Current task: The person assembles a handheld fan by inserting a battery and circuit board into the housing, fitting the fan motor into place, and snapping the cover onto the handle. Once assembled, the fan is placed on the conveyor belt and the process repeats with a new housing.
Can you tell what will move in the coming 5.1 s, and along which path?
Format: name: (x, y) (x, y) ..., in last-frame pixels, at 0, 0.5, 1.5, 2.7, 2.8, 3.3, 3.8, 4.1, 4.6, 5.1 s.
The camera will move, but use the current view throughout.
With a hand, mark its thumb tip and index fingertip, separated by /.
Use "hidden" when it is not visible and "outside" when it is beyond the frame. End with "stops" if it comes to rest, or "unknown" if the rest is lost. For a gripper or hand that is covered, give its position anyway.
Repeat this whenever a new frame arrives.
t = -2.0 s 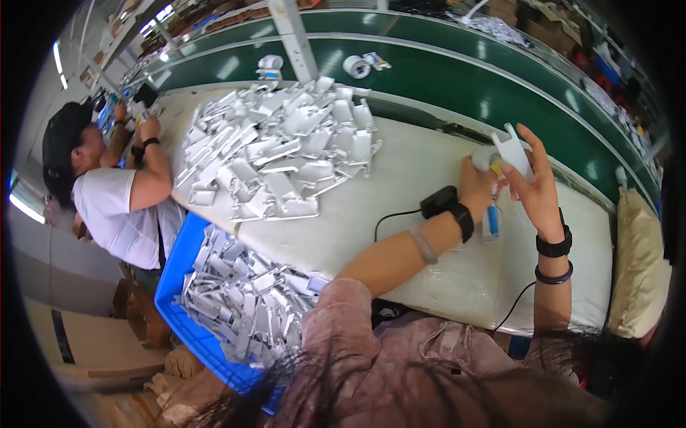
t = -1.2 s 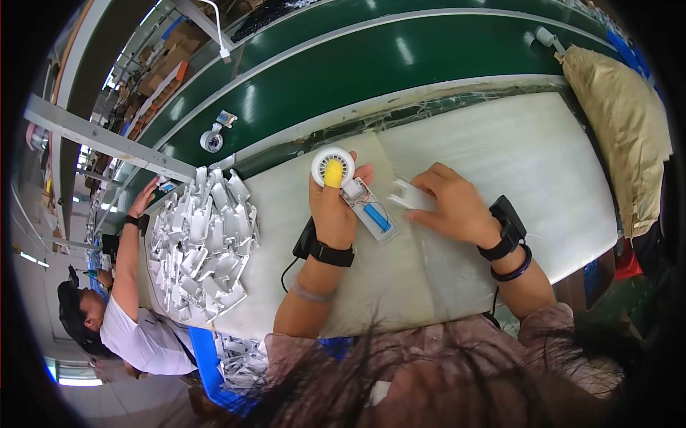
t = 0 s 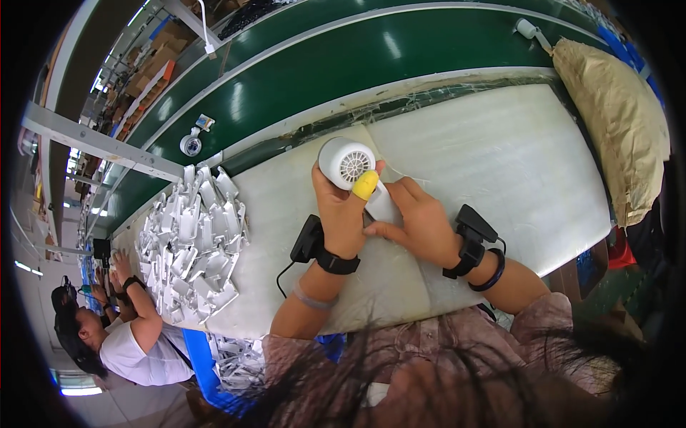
white handheld fan with blue battery: (359, 180) (352, 174) (341, 169) (344, 166) (345, 166) (334, 169) (328, 166) (330, 168) (335, 166) (343, 170)
white plastic handle cover: (381, 203) (378, 204) (372, 202) (376, 201) (375, 201) (369, 201) (357, 205) (358, 205) (363, 197) (371, 202)
left hand: (364, 173)/(340, 151) (360, 171)/(329, 148) (348, 167)/(318, 146) (349, 163)/(332, 140) (350, 163)/(330, 138) (342, 170)/(325, 142) (320, 170)/(321, 147) (320, 171)/(323, 149) (329, 164)/(334, 150) (345, 174)/(343, 151)
right hand: (372, 230)/(386, 191) (379, 233)/(375, 187) (382, 238)/(372, 181) (381, 227)/(382, 210) (381, 228)/(379, 210) (373, 237)/(382, 215) (369, 247)/(389, 218) (367, 245)/(385, 222) (370, 234)/(384, 222) (371, 230)/(390, 215)

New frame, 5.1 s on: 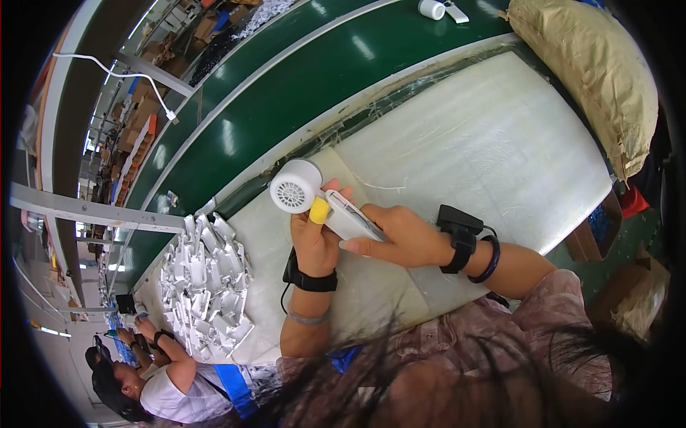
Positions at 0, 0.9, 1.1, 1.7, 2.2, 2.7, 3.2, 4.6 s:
white handheld fan with blue battery: (315, 198) (325, 200) (331, 201) (334, 202) (340, 201) stops
white plastic handle cover: (348, 223) (358, 228) (360, 234) stops
left hand: (319, 202)/(314, 179) (329, 214)/(336, 186) (332, 216)/(339, 188) (331, 215)/(346, 193) (346, 213)/(353, 193) (344, 215)/(355, 194) (344, 214)/(357, 193) (344, 216)/(351, 193)
right hand: (351, 250)/(371, 230) (365, 218)/(363, 199) (367, 214)/(362, 203) (367, 216)/(364, 210) (370, 215)/(367, 206) (369, 214)/(359, 204) stops

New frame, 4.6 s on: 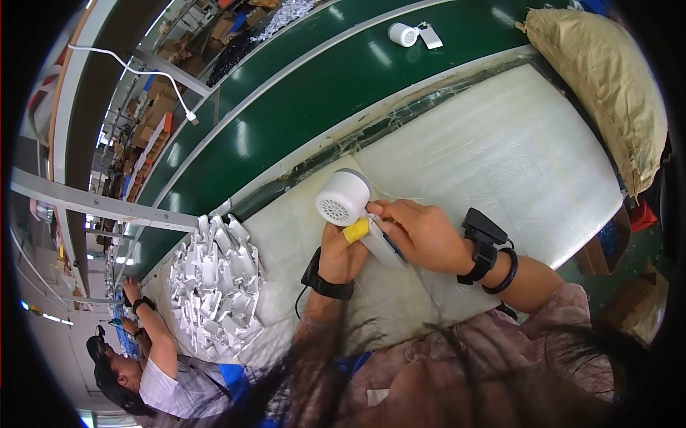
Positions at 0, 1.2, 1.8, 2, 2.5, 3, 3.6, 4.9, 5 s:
right hand: (385, 225)/(380, 212) (381, 246)/(379, 221) (384, 240)/(379, 225) (387, 237)/(380, 226) (386, 237)/(385, 228) (384, 232)/(388, 225) (384, 243)/(386, 227) (390, 232)/(387, 220) (392, 232)/(387, 220)

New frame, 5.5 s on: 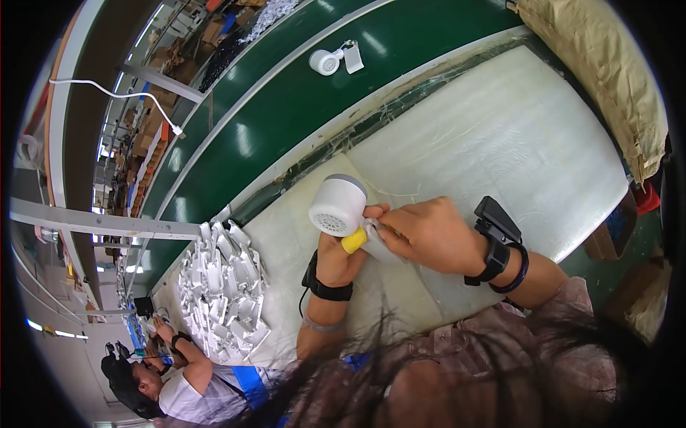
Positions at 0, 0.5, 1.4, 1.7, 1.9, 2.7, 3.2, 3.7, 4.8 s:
white handheld fan with blue battery: (353, 217) (350, 222) (345, 210) (339, 209) (337, 208) (342, 219) (349, 217) (353, 217) (362, 221)
white plastic handle cover: (378, 245) (377, 244) (368, 240) (367, 237) (371, 224) (375, 217) (378, 216) (381, 215) (395, 226)
left hand: (360, 233)/(363, 202) (363, 239)/(364, 206) (349, 221)/(353, 197) (343, 220)/(343, 193) (343, 219)/(345, 186) (368, 228)/(366, 191) (374, 227)/(371, 192) (377, 226)/(375, 192) (385, 231)/(384, 200)
right hand: (386, 230)/(394, 226) (389, 231)/(395, 227) (377, 256)/(387, 229) (376, 246)/(379, 219) (381, 228)/(379, 203) (391, 222)/(383, 207) (393, 218)/(391, 206) (387, 226)/(387, 207) (402, 214)/(392, 207)

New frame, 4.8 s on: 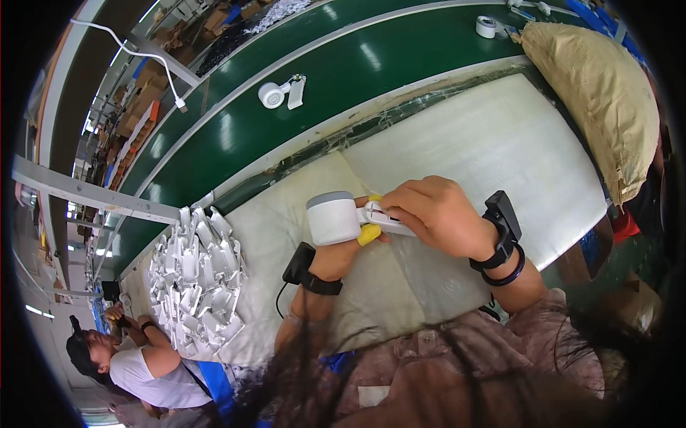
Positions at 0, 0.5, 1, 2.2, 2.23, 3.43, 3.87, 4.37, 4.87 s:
white handheld fan with blue battery: (356, 216) (358, 218) (361, 221) (333, 209) (329, 209) (297, 169) (286, 106) (302, 94) (302, 94)
white plastic handle cover: (388, 225) (388, 227) (390, 229) (366, 217) (363, 217) (327, 187) (296, 122) (306, 107) (306, 107)
white fan with loose head and open housing: (283, 92) (283, 92) (283, 92) (283, 92) (283, 92) (283, 92) (283, 92) (223, 108) (217, 113)
left hand: (376, 229)/(377, 199) (377, 228)/(377, 200) (384, 230)/(380, 203) (354, 219)/(350, 198) (351, 219)/(347, 197) (302, 171)/(307, 165) (285, 104)/(282, 111) (250, 125)/(243, 124) (249, 122)/(251, 125)
right hand: (397, 212)/(390, 204) (399, 216)/(393, 206) (401, 215)/(396, 206) (381, 227)/(386, 196) (380, 229)/(387, 199) (386, 252)/(394, 235) (389, 256)/(391, 239) (389, 255)/(391, 237) (392, 249)/(392, 232)

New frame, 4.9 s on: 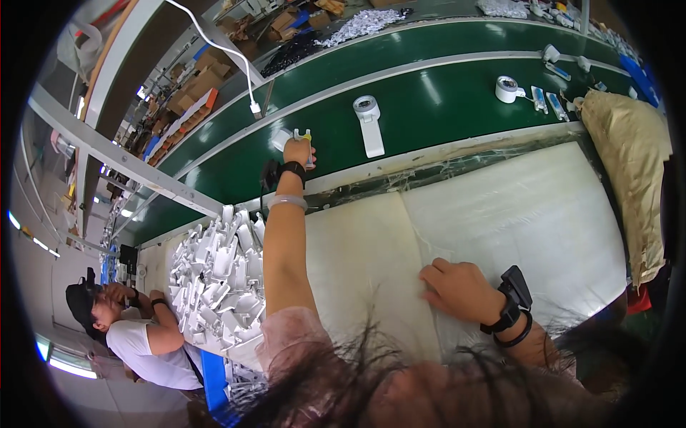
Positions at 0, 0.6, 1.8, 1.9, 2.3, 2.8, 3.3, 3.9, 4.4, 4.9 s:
white fan with loose head and open housing: (294, 140) (360, 400) (339, 382) (338, 387) (369, 321) (308, 282) (318, 277) (320, 274) (329, 273) (341, 262)
left hand: (306, 139)/(306, 141) (425, 280)/(429, 278) (403, 273)/(399, 255) (403, 274)/(400, 255) (419, 283)/(421, 267) (373, 243)/(380, 236) (373, 250)/(381, 231) (371, 255)/(378, 235) (379, 257)/(389, 239) (357, 265)/(370, 246)
right hand: (425, 295)/(428, 279) (431, 269)/(418, 239) (418, 296)/(420, 295) (419, 302)/(420, 299) (450, 283)/(456, 280) (406, 242)/(403, 233) (411, 255)/(402, 245) (408, 263)/(397, 257) (406, 261)/(397, 252) (390, 266)/(385, 258)

